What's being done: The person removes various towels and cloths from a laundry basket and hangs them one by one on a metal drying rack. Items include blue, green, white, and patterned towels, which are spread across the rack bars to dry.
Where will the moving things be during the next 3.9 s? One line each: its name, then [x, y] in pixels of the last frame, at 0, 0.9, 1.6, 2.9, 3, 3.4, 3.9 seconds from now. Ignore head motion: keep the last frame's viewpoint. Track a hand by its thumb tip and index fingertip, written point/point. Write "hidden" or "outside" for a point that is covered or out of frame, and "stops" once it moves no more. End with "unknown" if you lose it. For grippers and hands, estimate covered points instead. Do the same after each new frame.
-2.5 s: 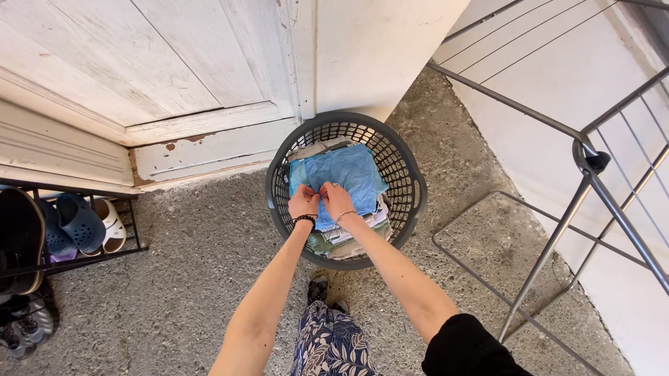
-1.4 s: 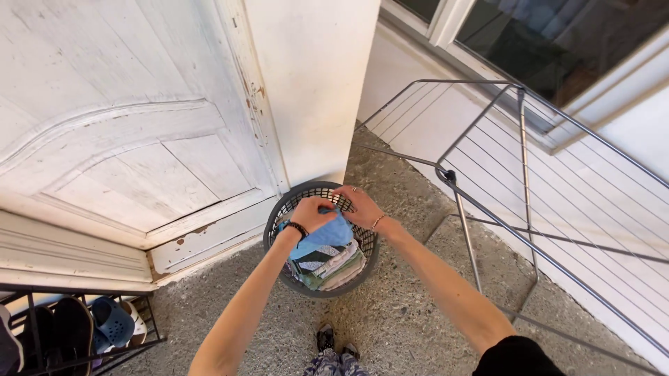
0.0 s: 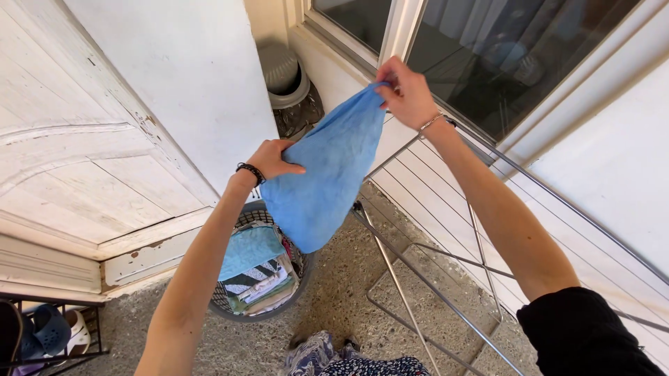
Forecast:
blue cloth: [326, 172] [364, 135] [360, 142] [343, 145] [342, 144] [340, 147] [342, 155]
left hand: [306, 170]/[302, 152] [311, 140]/[308, 138] [309, 154]/[312, 149] [310, 167]/[308, 161] [311, 170]/[309, 164] [313, 172]/[313, 167] [320, 153]/[322, 168]
right hand: [380, 89]/[381, 81] [427, 81]/[421, 80] [417, 105]/[411, 104] [363, 112]/[368, 112] [361, 112]/[367, 112] [360, 128]/[365, 121] [353, 125]/[364, 135]

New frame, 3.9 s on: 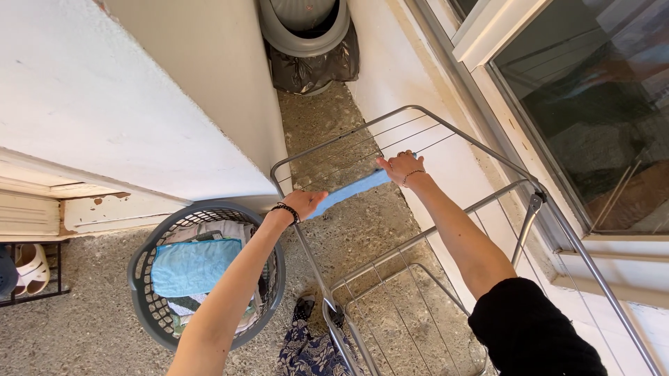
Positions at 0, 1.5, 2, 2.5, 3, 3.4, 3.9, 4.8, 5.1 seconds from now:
light turquoise-blue cloth: [193, 267] [193, 267] [193, 267] [193, 267] [197, 263] [182, 265] [182, 270] [174, 257] [255, 242]
left hand: [323, 189]/[322, 202] [278, 214]/[281, 213] [203, 260]/[207, 258] [178, 262]/[177, 265] [175, 255]/[169, 254] [165, 263]/[146, 254] [159, 261]/[160, 256] [118, 236]/[132, 226] [191, 222]/[203, 216]
right hand: [378, 157]/[389, 167] [358, 157]/[360, 151] [223, 246]/[223, 241] [234, 242]/[235, 241] [239, 238]/[236, 227] [228, 243]/[231, 238] [231, 254]/[235, 246] [266, 209]/[270, 192] [333, 179]/[332, 165]

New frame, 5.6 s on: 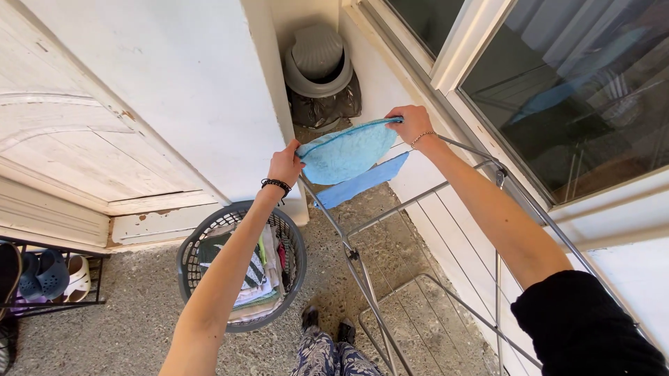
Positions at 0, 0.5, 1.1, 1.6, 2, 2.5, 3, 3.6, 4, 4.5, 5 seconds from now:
light turquoise-blue cloth: [347, 153] [349, 158] [351, 159] [344, 155] [342, 164] [342, 171] [343, 172] [351, 166] stops
left hand: [296, 157]/[303, 153] [307, 172]/[309, 166] [309, 172]/[313, 168] [307, 171]/[306, 170] [317, 185]/[317, 182] [320, 183]/[316, 176] [310, 189]/[307, 189] [309, 196]/[307, 192] [295, 237]/[294, 233] [268, 281]/[269, 280] [286, 268]/[287, 267]
right hand: [387, 125]/[386, 118] [381, 140]/[380, 134] [385, 143]/[381, 138] [372, 139]/[369, 134] [364, 154]/[367, 144] [356, 151]/[364, 158] [372, 165]/[369, 152] [370, 166]/[368, 161] [329, 202]/[325, 198] [282, 260]/[280, 258] [293, 255]/[293, 254]

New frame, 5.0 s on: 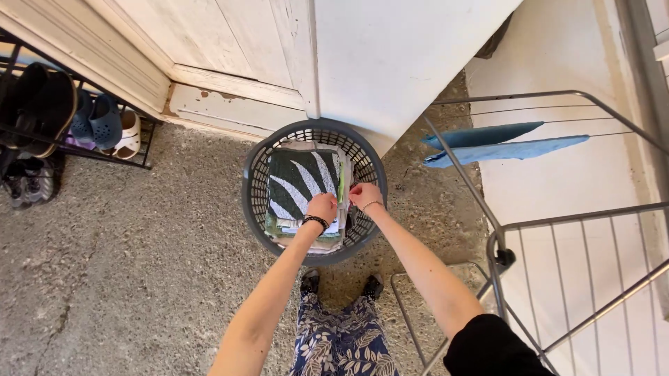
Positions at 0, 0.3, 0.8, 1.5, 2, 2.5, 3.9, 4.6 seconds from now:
lime green cloth: [342, 184] [342, 184] [317, 161] [277, 150] [301, 158] [337, 124] [624, 188] outside
dark green and white patterned towel: [301, 185] [301, 185] [279, 160] [241, 158] [336, 124] stops
teal green cloth: hidden hidden hidden [258, 154] [277, 159] stops
left hand: [335, 204]/[336, 203] [336, 200]/[336, 193] [319, 180]/[303, 158] [289, 189]/[265, 182] [291, 161]/[283, 156] [322, 125]/[312, 95] [577, 169]/[580, 145] [638, 73]/[613, 83]
right hand: [349, 195]/[349, 194] [334, 193]/[340, 191] [309, 173]/[310, 170] [276, 176]/[277, 174] [314, 150]/[311, 150] [382, 113]/[369, 101] outside outside

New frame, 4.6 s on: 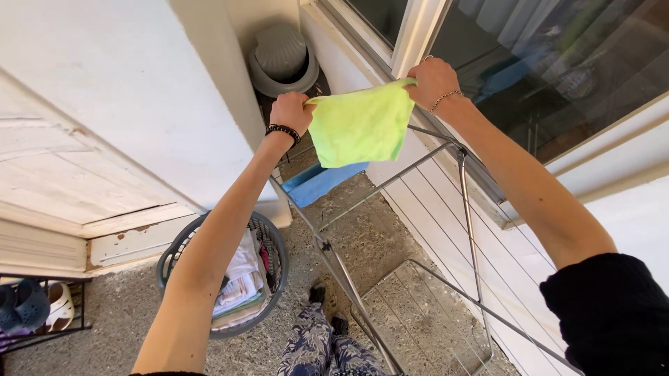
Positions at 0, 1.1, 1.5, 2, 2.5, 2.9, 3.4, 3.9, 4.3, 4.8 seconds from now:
left hand: [311, 105]/[304, 115] [341, 132]/[336, 138] [333, 132]/[330, 125] [337, 146]/[334, 145] [340, 140]/[331, 148] [340, 143]/[334, 149] [335, 143]/[330, 147] [330, 145]/[328, 142] [329, 151]/[329, 150] [310, 187]/[308, 187]
right hand: [407, 84]/[408, 83] [395, 113]/[391, 108] [385, 101]/[383, 104] [356, 123]/[371, 115] [364, 136]/[364, 136] [365, 125]/[356, 121] [366, 121]/[363, 123] [375, 121]/[375, 122] [375, 121]/[374, 122] [332, 172]/[331, 171]

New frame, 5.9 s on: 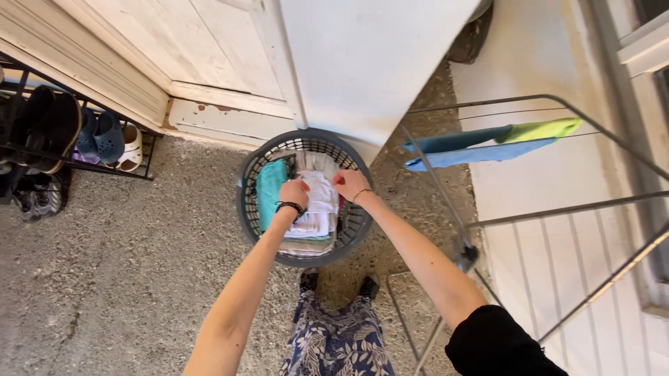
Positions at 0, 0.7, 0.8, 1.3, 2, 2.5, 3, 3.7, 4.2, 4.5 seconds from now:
white cloth: [319, 193] [320, 183] [320, 183] [321, 194] [342, 157] [402, 150] [479, 119] [497, 70] [474, 91] [447, 86]
left hand: [302, 189]/[308, 189] [306, 182]/[304, 174] [308, 184]/[304, 173] [312, 198]/[311, 184] [316, 157]/[310, 155] [346, 122]/[342, 115] [465, 113]/[458, 82] [484, 22]/[475, 9] [478, 59]/[462, 26] [431, 65]/[409, 10]
right hand: [333, 185]/[331, 183] [331, 175]/[332, 171] [330, 176]/[331, 172] [325, 186]/[327, 180] [378, 144]/[378, 135] [465, 152]/[483, 148] [539, 92]/[555, 69] [463, 121]/[446, 124] [421, 119]/[411, 120] [463, 124]/[459, 125]

